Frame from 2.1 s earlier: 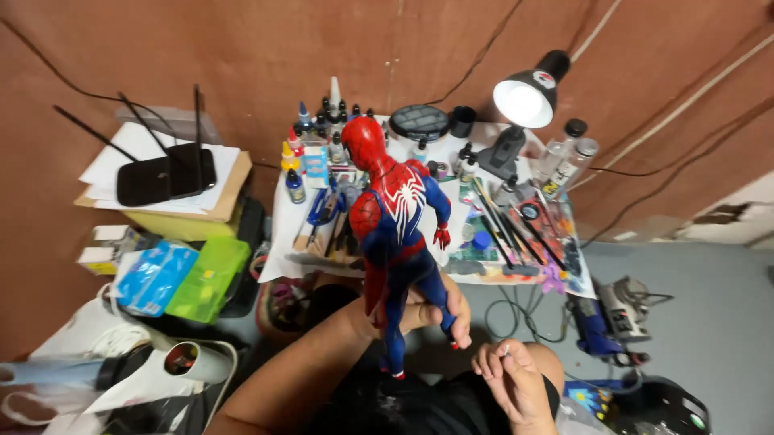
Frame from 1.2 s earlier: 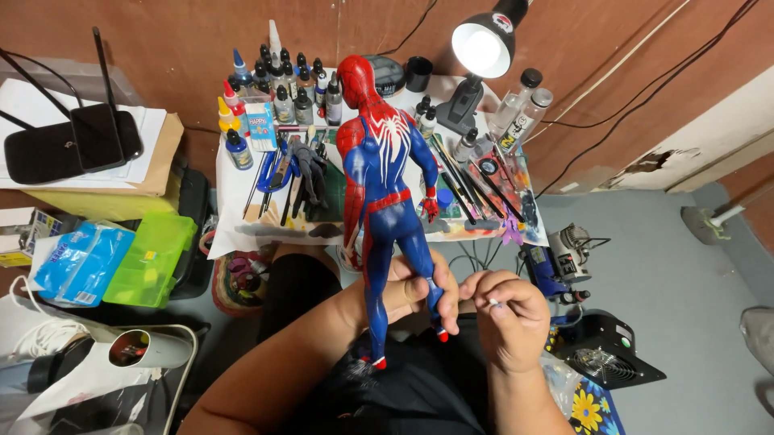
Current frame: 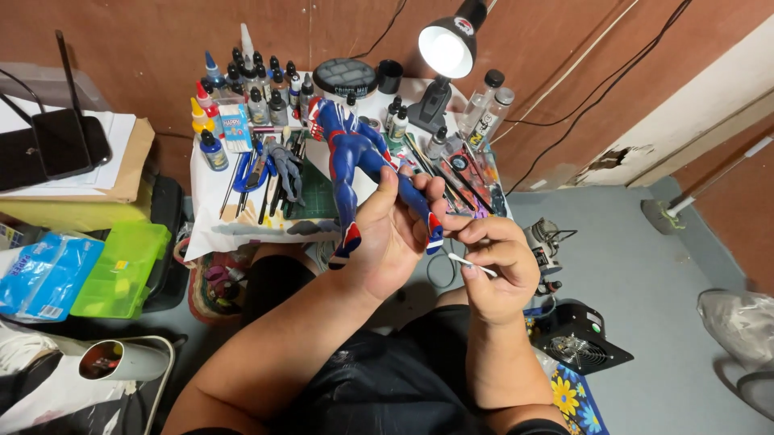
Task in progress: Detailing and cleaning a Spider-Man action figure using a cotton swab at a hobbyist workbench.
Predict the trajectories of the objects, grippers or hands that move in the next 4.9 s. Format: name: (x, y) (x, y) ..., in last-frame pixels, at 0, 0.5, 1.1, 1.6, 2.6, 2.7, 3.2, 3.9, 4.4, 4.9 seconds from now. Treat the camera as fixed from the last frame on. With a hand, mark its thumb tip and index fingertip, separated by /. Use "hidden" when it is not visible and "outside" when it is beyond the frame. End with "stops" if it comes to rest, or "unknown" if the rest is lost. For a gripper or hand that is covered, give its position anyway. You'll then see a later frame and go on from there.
red and blue Spider-Man action figure: (351, 145) (352, 143) (363, 121) (375, 117) (374, 119) (374, 120) (374, 119) (374, 120) (372, 116) (371, 110)
white cotton swab: (472, 265) (461, 263) (471, 230) (475, 225) (476, 223) (474, 223) (466, 226) (469, 226) (472, 212) (464, 206)
left hand: (385, 165)/(409, 177) (386, 162)/(408, 173) (398, 118)/(428, 130) (404, 116)/(431, 132) (401, 117)/(431, 130) (402, 118)/(433, 130) (407, 118)/(434, 134) (405, 118)/(434, 133) (399, 110)/(425, 124) (398, 102)/(424, 121)
right hand: (465, 263)/(473, 262) (457, 263)/(463, 260) (467, 227)/(474, 227) (468, 219)/(475, 220) (470, 218)/(476, 218) (469, 216)/(475, 218) (459, 221)/(467, 223) (463, 220)/(468, 222) (471, 207)/(472, 211) (460, 199)/(463, 203)

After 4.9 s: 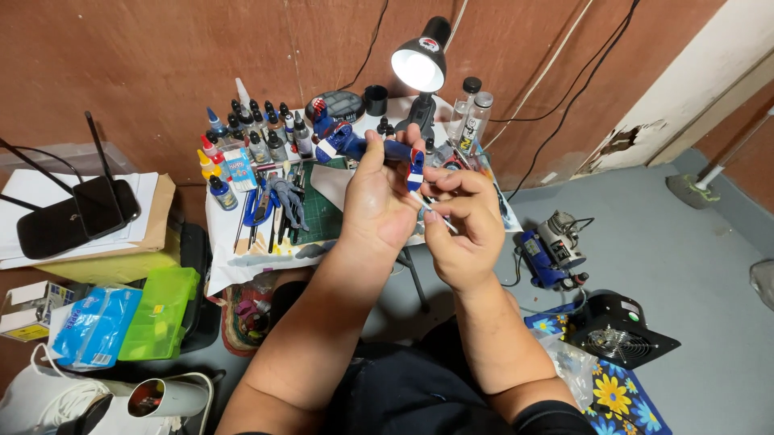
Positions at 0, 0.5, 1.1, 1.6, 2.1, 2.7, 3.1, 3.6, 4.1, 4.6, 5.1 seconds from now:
red and blue Spider-Man action figure: (345, 140) (345, 140) (361, 127) (368, 120) (363, 96) (365, 203) (384, 222) (396, 217) (377, 207) (397, 231) (406, 240)
white cotton swab: (434, 213) (440, 217) (418, 247) (415, 251) (450, 256) (433, 263) (417, 287) (411, 282) (409, 271) (420, 227) (422, 243)
left hand: (367, 130)/(395, 141) (369, 130)/(398, 140) (377, 130)/(402, 140) (382, 129)/(407, 137) (385, 151)/(410, 154) (404, 278)/(407, 271) (396, 294)/(410, 289) (331, 265)/(364, 252) (358, 260)/(347, 258) (378, 287)/(389, 266) (384, 297)/(369, 290)
right hand: (428, 207)/(433, 210) (435, 212)/(438, 216) (418, 250)/(423, 245) (415, 253)/(420, 249) (445, 257)/(447, 252) (435, 258)/(431, 257) (416, 288)/(415, 289) (406, 283)/(406, 284) (410, 273)/(408, 276) (431, 231)/(431, 228) (433, 245)/(434, 241)

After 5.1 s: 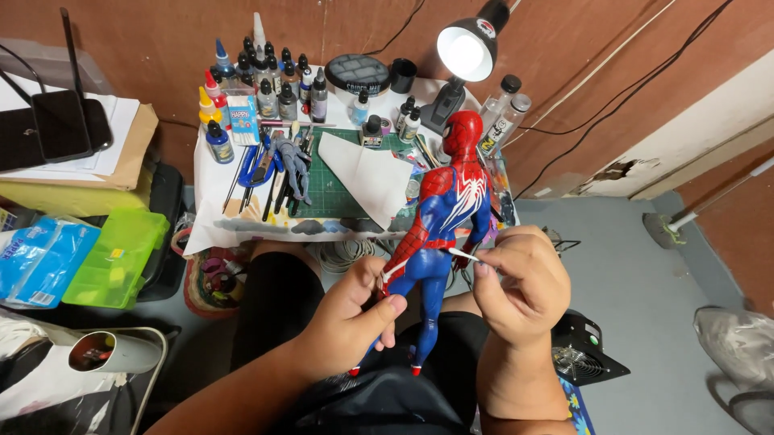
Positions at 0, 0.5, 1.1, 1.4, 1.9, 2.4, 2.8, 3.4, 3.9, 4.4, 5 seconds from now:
white cotton swab: (467, 256) (471, 270) (468, 273) (454, 274) (456, 277) (455, 273) (452, 272) (450, 275) (452, 269) stops
left hand: (399, 301)/(385, 291) (399, 305)/(392, 285) (396, 298)/(391, 275) (397, 301)/(387, 286) (401, 303)/(392, 284) (401, 303)/(393, 284) (399, 303)/(392, 283) (400, 303)/(395, 281) (401, 301)/(395, 280) (400, 301)/(396, 283) (400, 300)/(394, 276)
right hand: (481, 261)/(481, 257) (484, 274)/(484, 269) (484, 279)/(484, 276) (470, 283)/(472, 276) (469, 286)/(475, 280) (467, 278)/(472, 276) (461, 280)/(466, 275) stops

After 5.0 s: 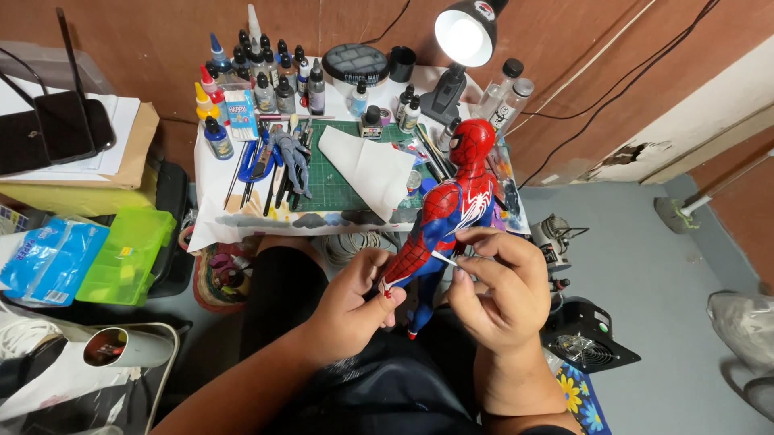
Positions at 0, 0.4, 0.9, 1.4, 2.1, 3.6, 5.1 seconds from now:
white cotton swab: (447, 259) (449, 256) (449, 254) (444, 256) (445, 256) (467, 252) (470, 261)
right hand: (460, 268)/(462, 263) (464, 265)/(466, 263) (464, 262)/(466, 261) (455, 264)/(458, 259) (457, 265)/(460, 262) (481, 258)/(481, 261) (484, 265)/(485, 263)

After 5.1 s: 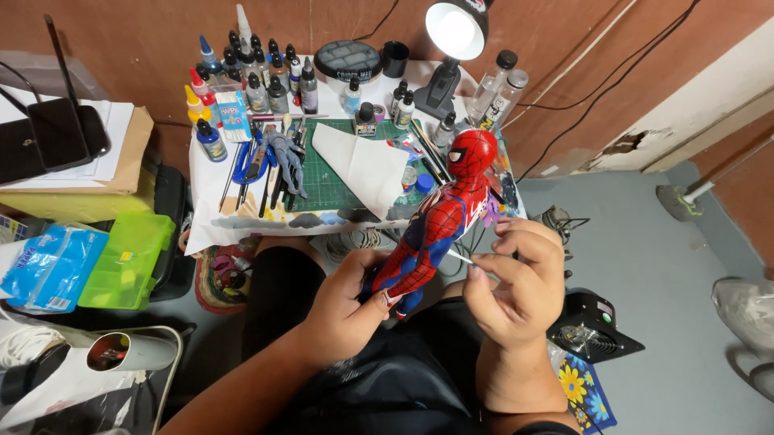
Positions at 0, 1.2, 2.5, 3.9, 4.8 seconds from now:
red and blue Spider-Man action figure: (428, 242) (420, 236) (426, 232) (388, 211) (363, 216)
white cotton swab: (462, 257) (466, 257) (439, 250) (481, 241) (465, 231)
left hand: (395, 294)/(398, 265) (391, 286)/(399, 267) (394, 286)/(391, 268) (366, 260)/(369, 246) (348, 258)/(358, 241)
right hand: (476, 262)/(478, 259) (483, 261)/(484, 258) (450, 255)/(452, 253) (493, 248)/(493, 245) (473, 238)/(463, 232)

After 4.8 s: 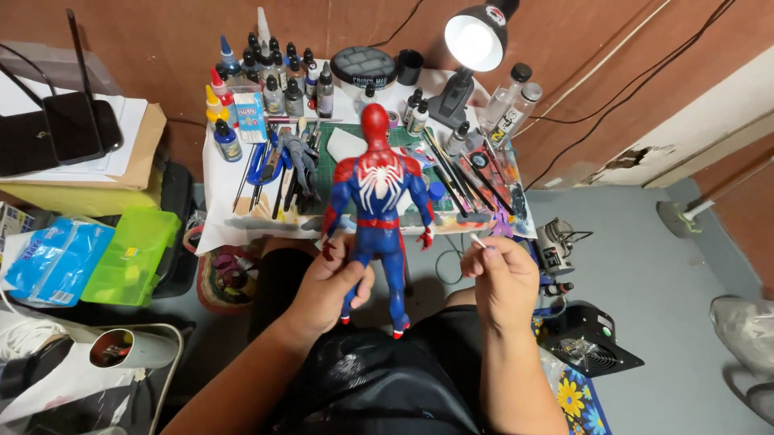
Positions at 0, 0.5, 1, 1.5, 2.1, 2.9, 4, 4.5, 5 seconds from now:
red and blue Spider-Man action figure: (379, 222) (434, 253) (438, 255) (431, 243) (432, 254) (437, 273) (432, 279) stops
white cotton swab: (479, 242) (556, 267) (557, 276) (539, 270) (547, 266) (496, 293) (465, 292) (473, 293) (463, 290)
left hand: (362, 263)/(372, 248) (409, 285)/(421, 270) (410, 286)/(423, 275) (405, 279)/(418, 271) (408, 291)/(405, 276) (411, 293)/(408, 272) (415, 302)/(409, 274) stops
right hand: (487, 249)/(477, 243) (573, 279)/(572, 270) (566, 288)/(563, 275) (544, 270)/(541, 268) (557, 267)/(543, 267) (495, 292)/(495, 287) (477, 293)/(476, 291) (485, 296)/(482, 291) (475, 294)/(474, 290)

